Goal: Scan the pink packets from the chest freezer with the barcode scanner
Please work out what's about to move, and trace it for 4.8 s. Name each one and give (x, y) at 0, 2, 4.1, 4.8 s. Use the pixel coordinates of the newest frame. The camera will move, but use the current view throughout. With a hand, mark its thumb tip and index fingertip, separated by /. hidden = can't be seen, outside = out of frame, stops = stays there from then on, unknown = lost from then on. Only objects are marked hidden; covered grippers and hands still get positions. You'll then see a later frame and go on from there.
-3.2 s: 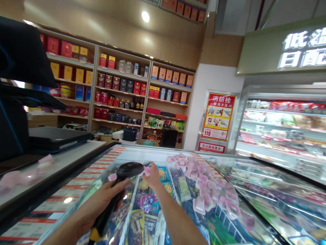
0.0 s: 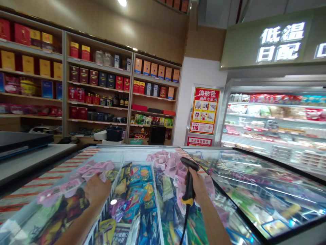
black and yellow barcode scanner: (190, 180) (170, 183) (164, 192) (177, 184)
pink packet: hidden hidden (134, 169) (106, 167)
right hand: (188, 167)/(188, 175) (169, 170)/(167, 180) (162, 176)/(160, 185) (175, 171)/(174, 180)

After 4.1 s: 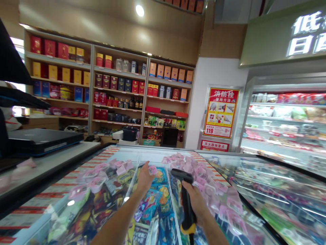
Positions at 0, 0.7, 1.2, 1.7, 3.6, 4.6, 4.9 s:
black and yellow barcode scanner: (185, 197) (199, 192) (205, 189) (205, 190) (228, 169) (187, 171) (189, 167)
pink packet: (152, 170) (128, 165) hidden hidden hidden hidden hidden
pink packet: hidden hidden hidden hidden hidden (169, 158) (160, 162)
left hand: (152, 174)/(149, 162) (123, 169)/(124, 161) (172, 168)/(166, 164) (176, 169)/(173, 165) unknown
right hand: (183, 180)/(181, 190) (196, 177)/(196, 187) (200, 174)/(201, 185) (202, 176)/(201, 186) (223, 154)/(222, 168) (184, 164)/(183, 176) (186, 159)/(185, 169)

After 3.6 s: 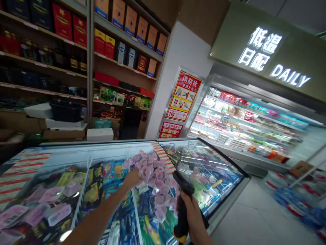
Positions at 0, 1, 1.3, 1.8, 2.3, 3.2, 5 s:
black and yellow barcode scanner: (183, 204) (151, 205) (153, 201) (156, 189) (160, 192) (151, 160) (128, 195)
pink packet: hidden (131, 176) (120, 180) (108, 178) (56, 215) stops
pink packet: hidden hidden hidden hidden (142, 171) (110, 172) hidden
right hand: (182, 190)/(179, 199) (148, 199)/(146, 209) (150, 192)/(149, 202) (154, 182)/(154, 186) (157, 187)/(157, 190) (146, 155)/(146, 159) (124, 191)/(124, 192)

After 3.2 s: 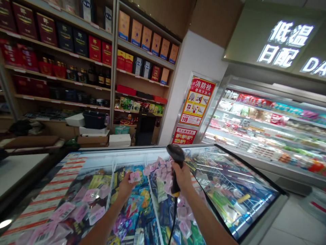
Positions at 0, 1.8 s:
black and yellow barcode scanner: (176, 169) (155, 203)
right hand: (172, 164)/(172, 168) (151, 198)/(151, 199)

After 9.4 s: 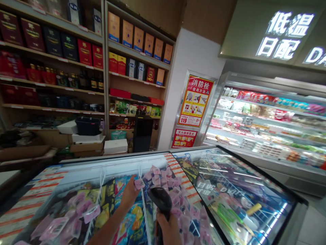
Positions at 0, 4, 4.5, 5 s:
black and yellow barcode scanner: (161, 212) (191, 225) (192, 227) (175, 224)
pink packet: hidden (114, 197) (109, 208) (109, 208)
pink packet: hidden hidden (161, 199) (150, 194)
left hand: (138, 188)/(137, 177) (115, 202)/(117, 194) (162, 203)/(159, 199) unknown
right hand: (158, 211)/(157, 218) (185, 212)/(186, 223) (188, 216)/(188, 226) (171, 221)/(171, 229)

